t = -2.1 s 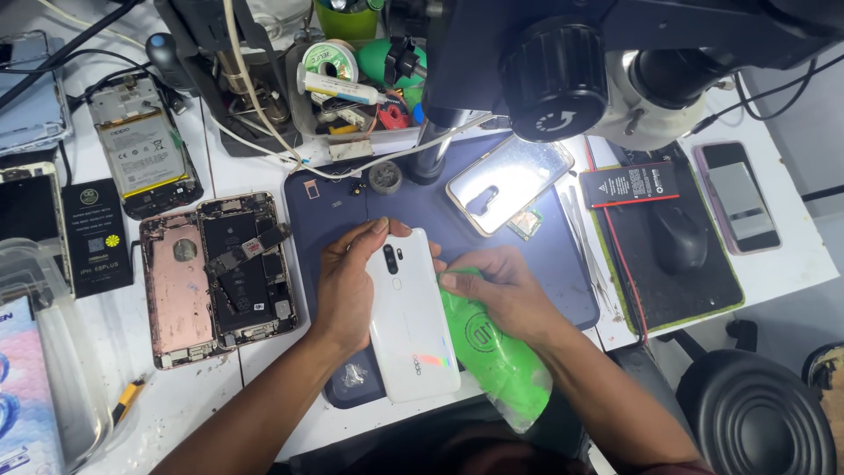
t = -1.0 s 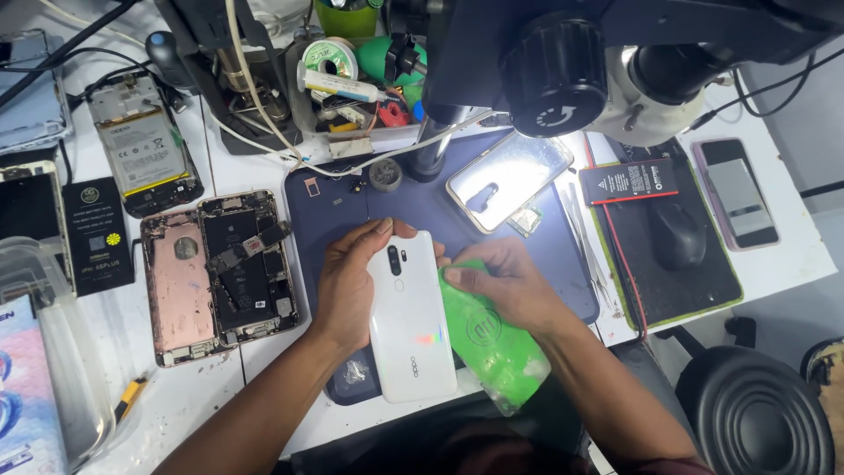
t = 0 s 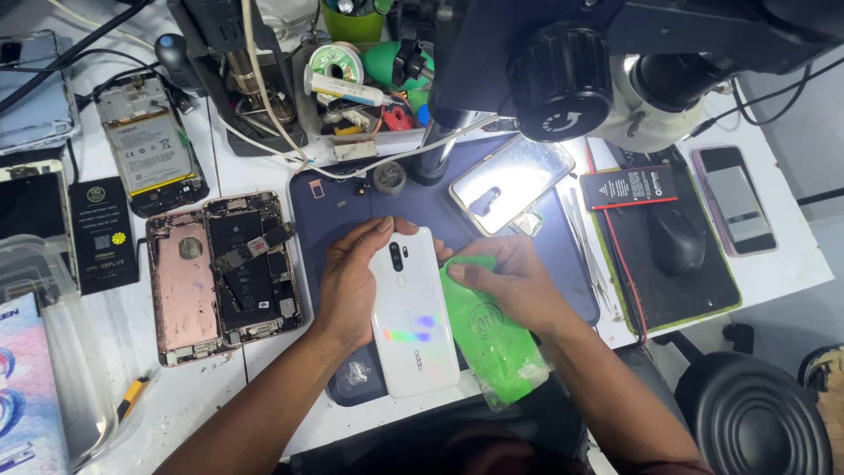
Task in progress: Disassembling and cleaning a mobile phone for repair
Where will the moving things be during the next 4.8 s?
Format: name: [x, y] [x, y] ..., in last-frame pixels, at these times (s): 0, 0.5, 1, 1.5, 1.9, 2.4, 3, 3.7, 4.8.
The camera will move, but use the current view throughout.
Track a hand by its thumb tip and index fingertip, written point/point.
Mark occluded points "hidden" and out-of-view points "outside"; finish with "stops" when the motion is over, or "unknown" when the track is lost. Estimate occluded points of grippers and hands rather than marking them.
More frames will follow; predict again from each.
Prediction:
green plastic film sheet: [492, 331] [492, 335] [484, 326] [488, 331] [483, 319] [482, 313] [505, 337] [484, 303] [489, 305]
left hand: [395, 225]/[418, 230] [400, 225]/[421, 234] [410, 221]/[431, 227] [412, 223]/[435, 228] [420, 229]/[438, 233] [421, 228]/[441, 232] [420, 226]/[440, 233] [389, 213]/[415, 217] [376, 215]/[408, 219]
right hand: [445, 268]/[444, 267] [432, 283]/[438, 278] [442, 267]/[445, 267] [439, 273]/[443, 269] [445, 258]/[450, 261] [443, 253]/[451, 255] [441, 285]/[449, 278] [444, 295]/[451, 284] [497, 319]/[507, 237]

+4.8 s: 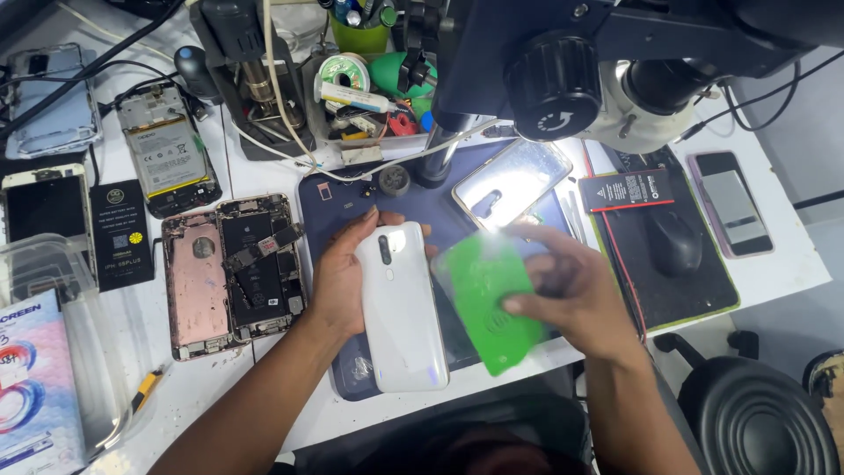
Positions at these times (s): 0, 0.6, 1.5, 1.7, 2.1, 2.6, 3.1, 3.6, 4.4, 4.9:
green plastic film sheet: [491, 301] [505, 315] [506, 318] [508, 323] [488, 319] stops
left hand: [382, 215]/[412, 219] [383, 217]/[411, 220] [385, 217]/[411, 218] [391, 219]/[416, 219] [404, 222]/[427, 221] [394, 212]/[428, 218] [395, 215]/[431, 223] [394, 215]/[430, 223] [396, 215]/[431, 225] [422, 224]/[442, 233]
right hand: [498, 314]/[507, 236] [494, 308]/[481, 288] [498, 309]/[483, 297] [495, 314]/[479, 308] [478, 283]/[474, 279] [451, 275]/[451, 267] [452, 270]/[453, 265] [452, 274]/[451, 271] [445, 274]/[449, 266] [434, 273]/[441, 265]

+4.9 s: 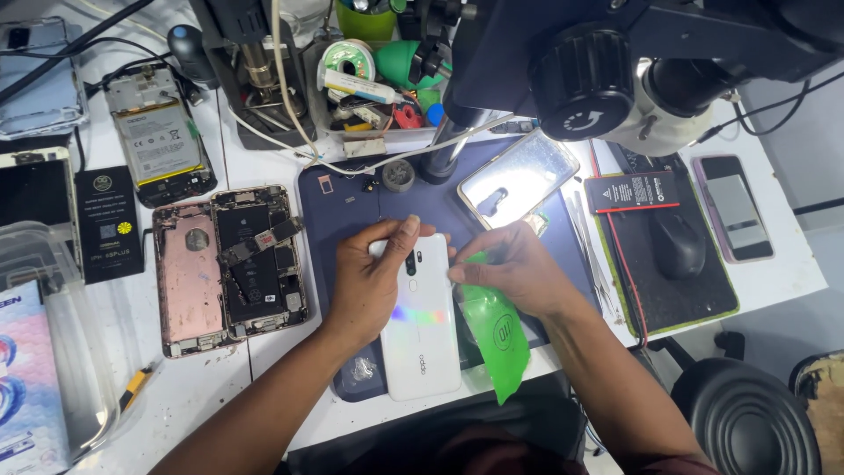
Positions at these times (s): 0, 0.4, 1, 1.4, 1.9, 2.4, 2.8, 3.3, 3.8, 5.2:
white Oppo phone: [418, 317] [424, 324] [419, 320] [420, 327] [418, 328] [416, 326] [413, 317] [409, 287] [410, 291] [410, 295]
green plastic film sheet: [494, 326] [485, 311] [496, 329] [495, 324] [499, 330] [496, 329] [491, 317] [489, 298] [497, 302] [511, 313]
left hand: [432, 223]/[451, 232] [429, 224]/[445, 236] [437, 224]/[454, 233] [435, 226]/[448, 242] [434, 225]/[446, 240] [435, 225]/[448, 239] [425, 217]/[441, 217] [363, 193]/[417, 190] [374, 204]/[442, 202] [401, 207]/[463, 244]
right hand: [440, 273]/[447, 265] [454, 243]/[462, 245] [442, 278]/[449, 269] [451, 264]/[458, 258] [448, 277]/[453, 269] [443, 280]/[450, 275] [450, 276]/[458, 266] [445, 250]/[453, 252] [454, 252]/[464, 256] [451, 263]/[456, 265]

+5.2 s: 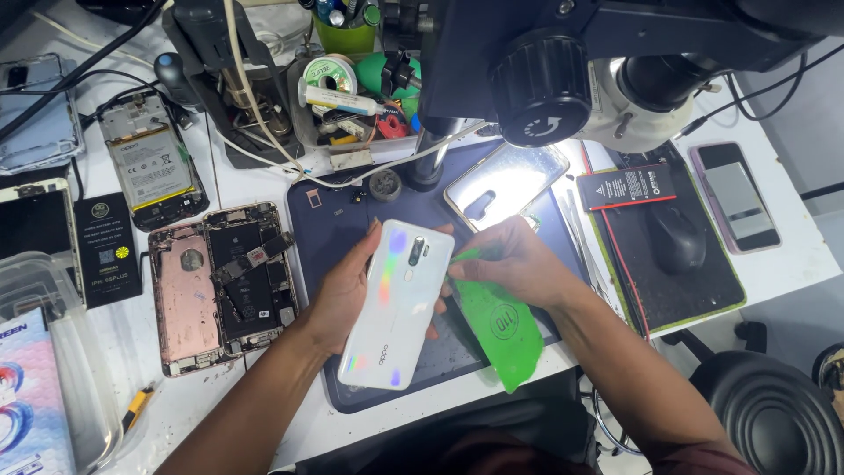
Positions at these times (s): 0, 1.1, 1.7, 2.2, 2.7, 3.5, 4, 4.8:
green plastic film sheet: [500, 318] [497, 325] [494, 321] [493, 321] [491, 323] [488, 317] [489, 317] [485, 295]
left hand: [383, 218]/[448, 251] [380, 216]/[439, 248] [376, 217]/[434, 237] [378, 219]/[436, 236] [376, 221]/[434, 245] [389, 221]/[445, 247] [392, 223]/[447, 251] [393, 241]/[448, 258]
right hand: [437, 271]/[443, 272] [434, 267]/[434, 266] [428, 269]/[429, 268] [427, 267]/[430, 267] [431, 267]/[433, 271] [435, 252]/[440, 261] [434, 250]/[438, 261] [453, 217]/[462, 228]

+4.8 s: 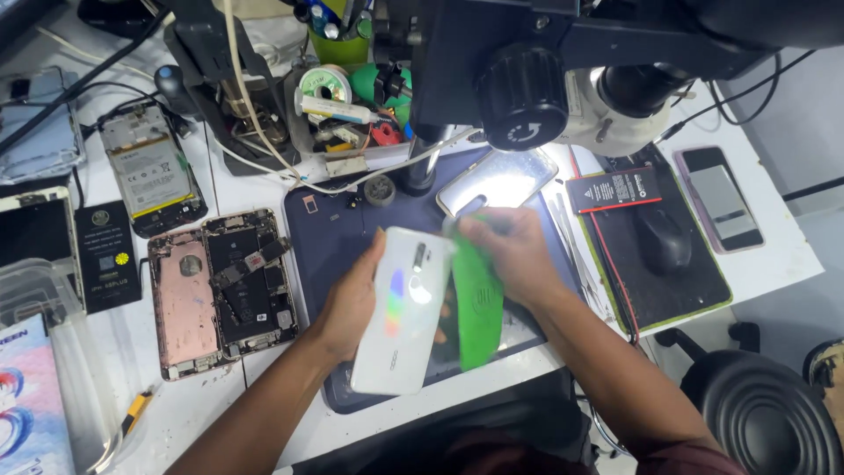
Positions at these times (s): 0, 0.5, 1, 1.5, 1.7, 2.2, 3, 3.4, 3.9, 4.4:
green plastic film sheet: [477, 296] [485, 315] [490, 320] [490, 319] [490, 318] [492, 304] stops
left hand: [388, 243]/[441, 260] [373, 221]/[431, 227] [378, 225]/[434, 236] [377, 230]/[438, 232] [379, 230]/[437, 239] [372, 233]/[427, 219] [380, 234]/[443, 234] [384, 226]/[447, 246] [379, 224]/[443, 245] [380, 228]/[441, 252]
right hand: [446, 220]/[454, 231] [441, 255]/[448, 257] [441, 252]/[448, 254] [440, 261]/[442, 258] [436, 259]/[438, 258] [433, 255]/[443, 262] [434, 265]/[443, 267] [438, 258]/[445, 267] [435, 262]/[443, 267] [452, 256]/[460, 262]

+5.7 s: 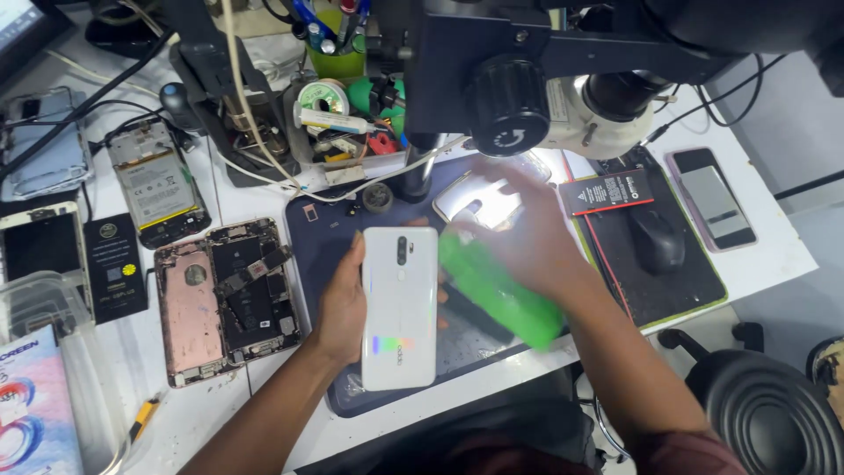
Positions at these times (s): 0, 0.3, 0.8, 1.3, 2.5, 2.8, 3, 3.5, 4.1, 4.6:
white Oppo phone: [400, 307] [391, 301] [397, 312] [405, 320] [405, 321] [402, 320] [406, 323] stops
green plastic film sheet: [500, 288] [478, 247] [513, 250] [522, 242] [524, 265] [520, 273] [524, 275] [523, 274] [521, 279] [521, 273]
left hand: [362, 235]/[423, 223] [342, 237]/[397, 214] [344, 241]/[407, 220] [359, 246]/[425, 234] [370, 240]/[428, 261] [366, 239]/[425, 261] [371, 243]/[430, 262] [375, 242]/[445, 264] [388, 243]/[448, 270] [393, 240]/[443, 272]
right hand: [442, 222]/[476, 172] [442, 310]/[447, 326] [429, 253]/[435, 259] [429, 246]/[437, 257] [426, 248]/[431, 295] [427, 252]/[431, 296] [431, 248]/[432, 299] [430, 245]/[434, 301] [433, 249]/[438, 305] [424, 253]/[430, 301]

